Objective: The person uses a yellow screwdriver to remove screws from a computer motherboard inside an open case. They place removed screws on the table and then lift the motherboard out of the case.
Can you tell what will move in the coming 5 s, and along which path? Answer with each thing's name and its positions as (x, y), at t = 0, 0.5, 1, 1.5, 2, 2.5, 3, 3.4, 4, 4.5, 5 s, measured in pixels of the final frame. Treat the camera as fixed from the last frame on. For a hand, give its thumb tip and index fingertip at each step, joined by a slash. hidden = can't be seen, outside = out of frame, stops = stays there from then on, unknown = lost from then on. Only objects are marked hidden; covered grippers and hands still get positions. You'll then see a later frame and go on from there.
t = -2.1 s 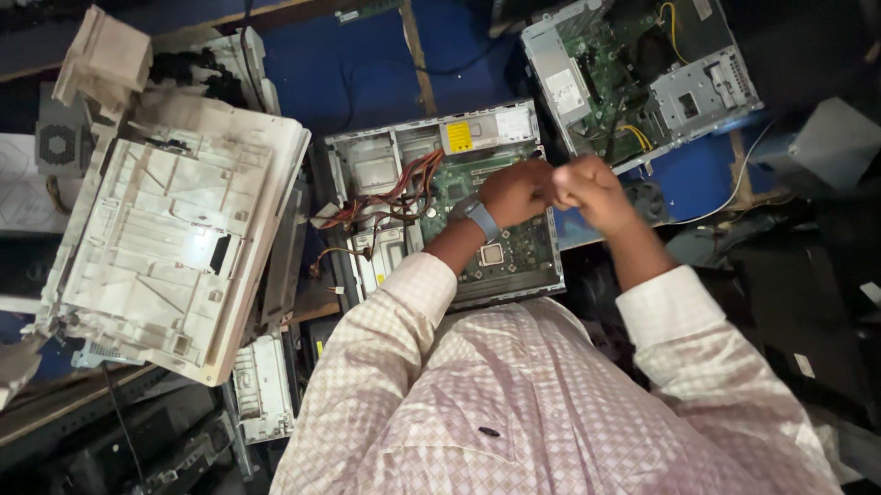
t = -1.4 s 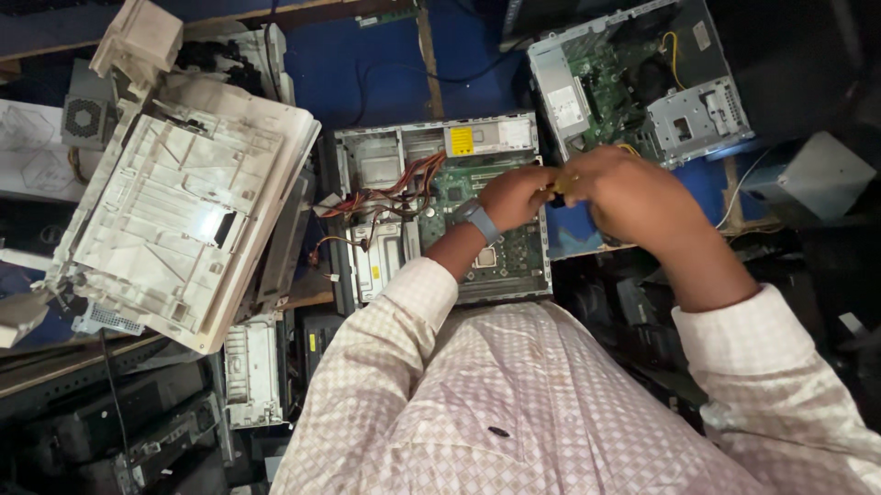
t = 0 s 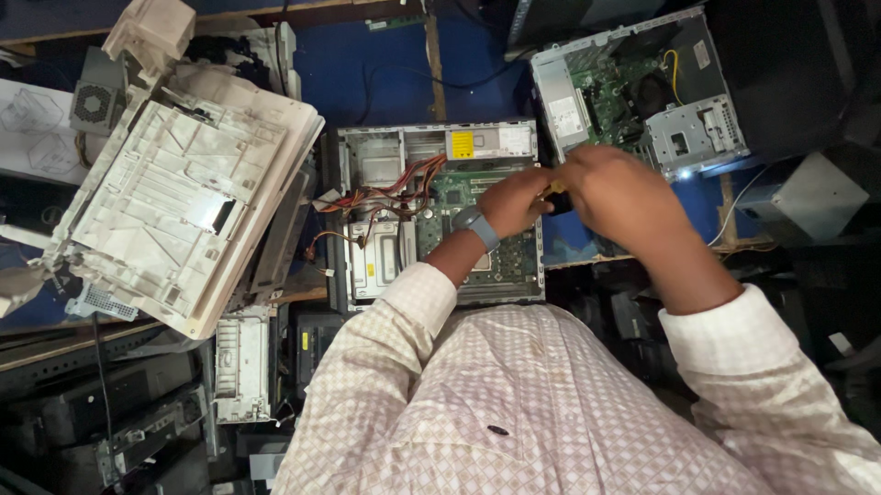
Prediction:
yellow screwdriver: (556, 186) (551, 186) (552, 189) (484, 207) (445, 244) (441, 242) (430, 263) (418, 264) (523, 187) (563, 157) (563, 158)
left hand: (552, 209)/(556, 183) (546, 204)/(557, 184) (551, 202)/(547, 191) (514, 217)/(509, 208) (488, 247)/(484, 239) (488, 245)/(483, 237) (472, 257)/(466, 251) (457, 256)/(451, 249) (507, 200)/(512, 189) (547, 178)/(537, 175) (550, 178)/(539, 175)
right hand: (574, 184)/(559, 175) (556, 191)/(554, 176) (587, 204)/(577, 168) (572, 235)/(562, 228) (545, 227)/(522, 233) (634, 238)/(635, 236) (671, 238)/(676, 235) (698, 224)/(709, 218) (512, 207)/(510, 160) (546, 166)/(556, 137) (547, 167)/(557, 136)

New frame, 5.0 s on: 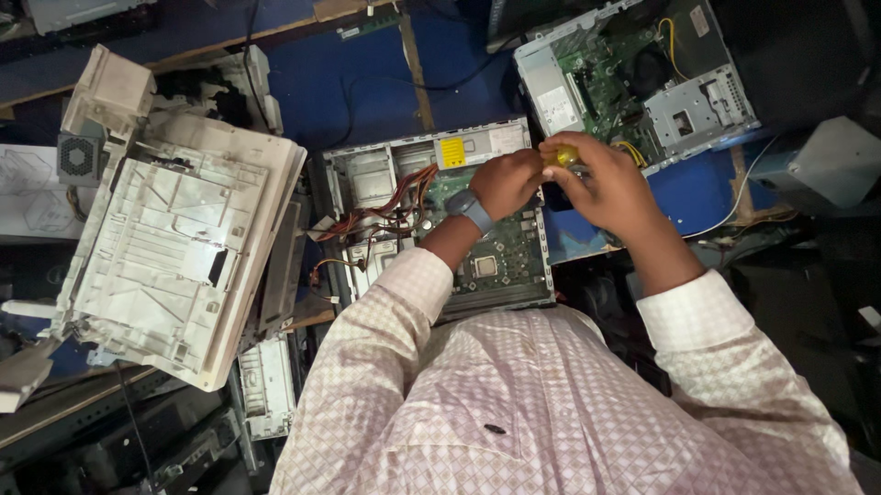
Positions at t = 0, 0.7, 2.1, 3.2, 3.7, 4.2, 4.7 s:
yellow screwdriver: (563, 157) (564, 158) (553, 153) (538, 174) (535, 173) (533, 172) (507, 175)
left hand: (552, 175)/(540, 171) (550, 177)/(541, 172) (540, 175)/(543, 165) (543, 181)/(542, 166) (539, 175)/(545, 161) (536, 177)/(535, 167) (527, 188)/(518, 178)
right hand: (545, 173)/(553, 140) (547, 174)/(555, 141) (542, 167)/(575, 158) (549, 177)/(566, 167) (553, 186)/(537, 175) (558, 189)/(530, 163) (594, 219)/(592, 203)

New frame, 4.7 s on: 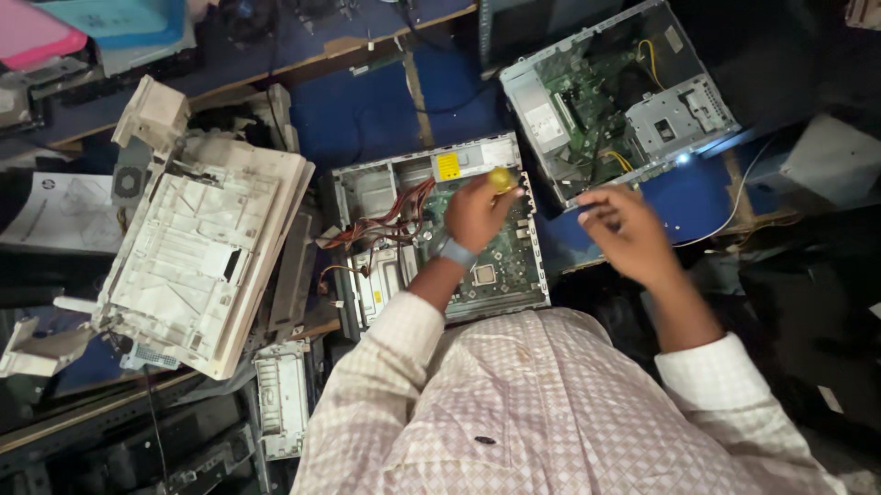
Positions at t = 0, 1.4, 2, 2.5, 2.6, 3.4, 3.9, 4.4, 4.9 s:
yellow screwdriver: (501, 180) (419, 294) (417, 291) (430, 203) (437, 184) (445, 167) (446, 166) (437, 163) (427, 160)
left hand: (520, 192)/(511, 183) (463, 284)/(456, 279) (460, 278)/(452, 275) (456, 209)/(450, 200) (450, 203)/(448, 184) (447, 189)/(446, 176) stops
right hand: (586, 220)/(583, 204) (706, 208)/(706, 209) (721, 206)/(725, 200) (524, 219)/(523, 187) (475, 203)/(467, 156) (429, 184)/(428, 158) (430, 184)/(429, 156) (430, 165)/(440, 189) (429, 188)/(421, 180)

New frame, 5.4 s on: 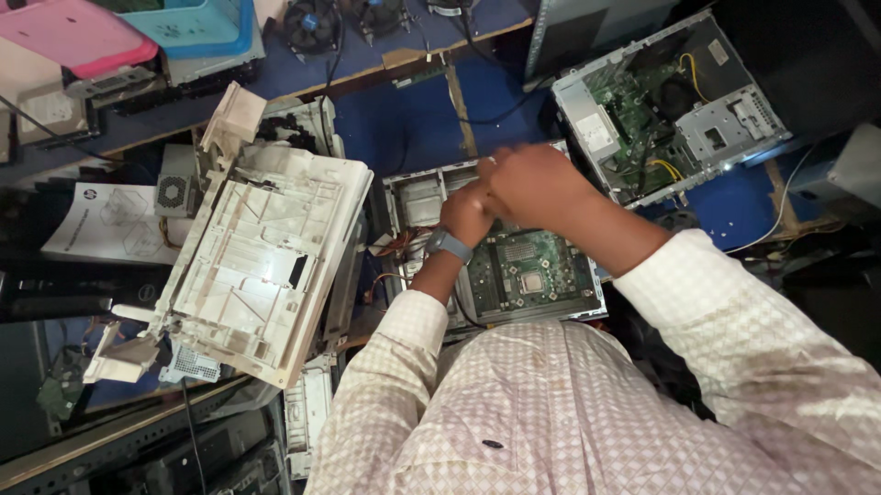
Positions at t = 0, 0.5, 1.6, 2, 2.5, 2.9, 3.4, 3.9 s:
yellow screwdriver: hidden hidden hidden (476, 196) (460, 253) (476, 259) (495, 292) (491, 311)
left hand: (495, 201)/(496, 186) (499, 195)/(499, 174) (496, 205)/(492, 188) (491, 201)/(489, 196) (509, 251)/(504, 243) (524, 268)/(517, 258) (538, 295)/(529, 286) (532, 304)/(526, 299)
right hand: (499, 205)/(493, 179) (498, 186)/(495, 175) (494, 193)/(493, 167) (537, 203)/(534, 167) (580, 242)/(557, 256) (618, 275)/(614, 284) (758, 236)/(758, 233) (744, 221)/(761, 216)

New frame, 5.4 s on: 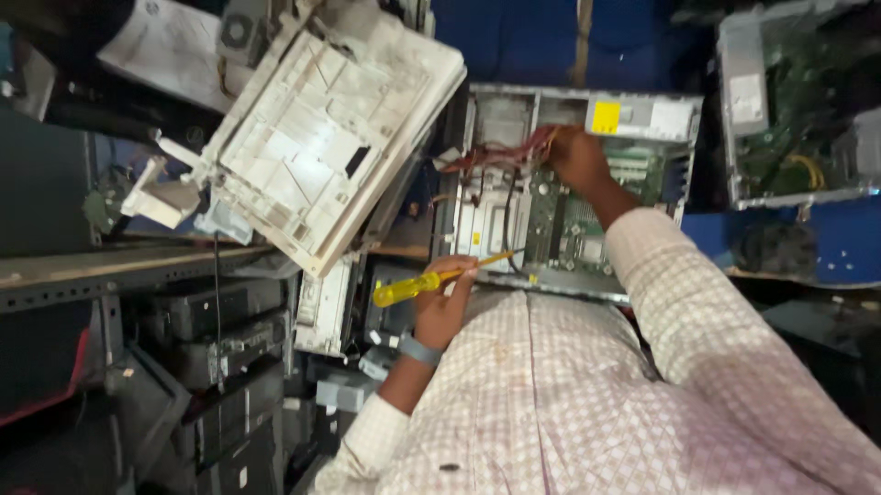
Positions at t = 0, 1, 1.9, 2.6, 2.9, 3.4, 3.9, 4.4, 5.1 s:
yellow screwdriver: (434, 279) (440, 266) (482, 200) (534, 177) (533, 176) (524, 188) hidden hidden (542, 178)
bundle of red and orange power cables: (509, 153) (513, 152) (501, 156) (473, 149) stops
left hand: (472, 272)/(470, 266) (476, 264)/(476, 259) (517, 195)/(519, 190) (531, 189)/(538, 180) (530, 190)/(537, 182) (530, 189)/(530, 179) (535, 181)/(531, 174) (540, 182)/(543, 174) (537, 182)/(548, 173)
right hand: (544, 152)/(537, 139) (564, 133)/(539, 141) (554, 147)/(552, 140) (537, 200)/(524, 165) (537, 198)/(525, 164) (499, 184)/(524, 203) (545, 193)/(540, 182) (554, 190)/(564, 166) (552, 197)/(558, 168)

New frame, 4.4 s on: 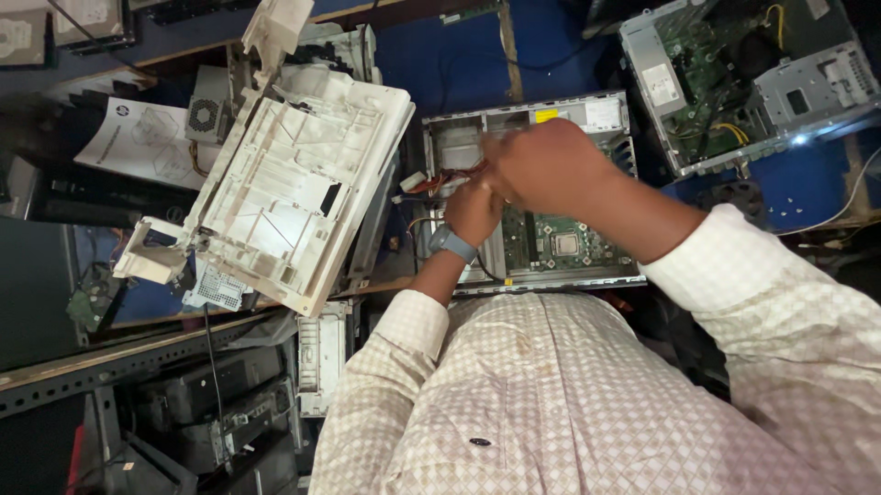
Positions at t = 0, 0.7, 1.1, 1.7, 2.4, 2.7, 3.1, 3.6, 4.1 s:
yellow screwdriver: hidden (498, 182) hidden hidden (469, 207) (479, 236) (518, 247) (492, 252) (466, 269)
left hand: (502, 191)/(503, 183) (499, 191)/(507, 181) (506, 192)/(503, 183) (499, 199)/(502, 184) (493, 204)/(493, 199) (519, 219)/(517, 213) (569, 245)/(559, 237) (540, 247)/(534, 243) (509, 259)/(500, 255)
right hand: (505, 185)/(510, 163) (504, 190)/(505, 165) (506, 191)/(497, 165) (506, 202)/(489, 176) (580, 219)/(559, 196) (599, 246)/(587, 236) (661, 223)/(630, 237) (778, 220)/(788, 232) (783, 210)/(788, 206)

